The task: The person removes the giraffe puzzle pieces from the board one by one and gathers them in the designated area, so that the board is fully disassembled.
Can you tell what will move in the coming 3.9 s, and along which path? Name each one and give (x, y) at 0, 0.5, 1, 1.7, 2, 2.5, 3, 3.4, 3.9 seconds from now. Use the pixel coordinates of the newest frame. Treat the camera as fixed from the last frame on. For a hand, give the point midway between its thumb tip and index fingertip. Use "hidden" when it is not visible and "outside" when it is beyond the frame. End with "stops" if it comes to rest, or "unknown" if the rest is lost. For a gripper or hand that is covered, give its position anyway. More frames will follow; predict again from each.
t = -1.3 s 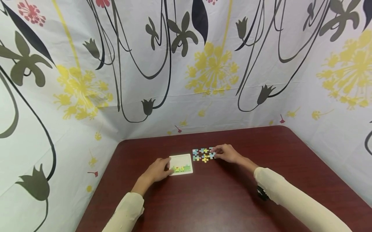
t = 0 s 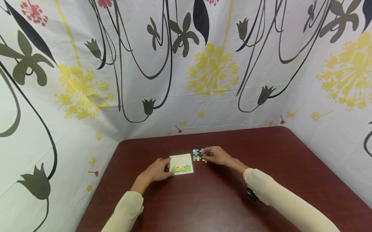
green corner puzzle piece with a yellow patch: (175, 169) (175, 169) (175, 169) (174, 169) (174, 169) (175, 169) (180, 166) (190, 164) (197, 164)
right hand: (206, 156) (191, 162) (182, 165) (180, 168) (179, 167) (178, 166) (184, 163) (195, 160) (202, 161)

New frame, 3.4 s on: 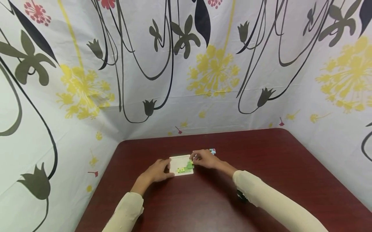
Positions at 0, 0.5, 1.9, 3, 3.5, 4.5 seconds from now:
green corner puzzle piece with a yellow patch: (190, 165) (198, 165) stops
yellow and green giraffe legs puzzle piece: (181, 170) (181, 170) (181, 170) (180, 170) (180, 169) (195, 165)
right hand: (195, 161) (202, 162) (196, 165) (187, 169) (186, 168) (201, 163)

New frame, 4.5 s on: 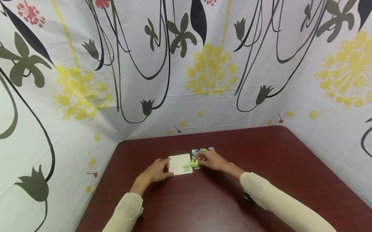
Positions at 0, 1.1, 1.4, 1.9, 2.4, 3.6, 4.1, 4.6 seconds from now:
yellow and green giraffe legs puzzle piece: (194, 164) (205, 164) stops
green corner puzzle piece: (187, 168) (187, 168) (187, 168) (187, 168) (187, 168) (186, 168) (186, 168) (195, 163)
right hand: (200, 161) (211, 163) (211, 163) (207, 162) (198, 163) (189, 167) (189, 165) (197, 160)

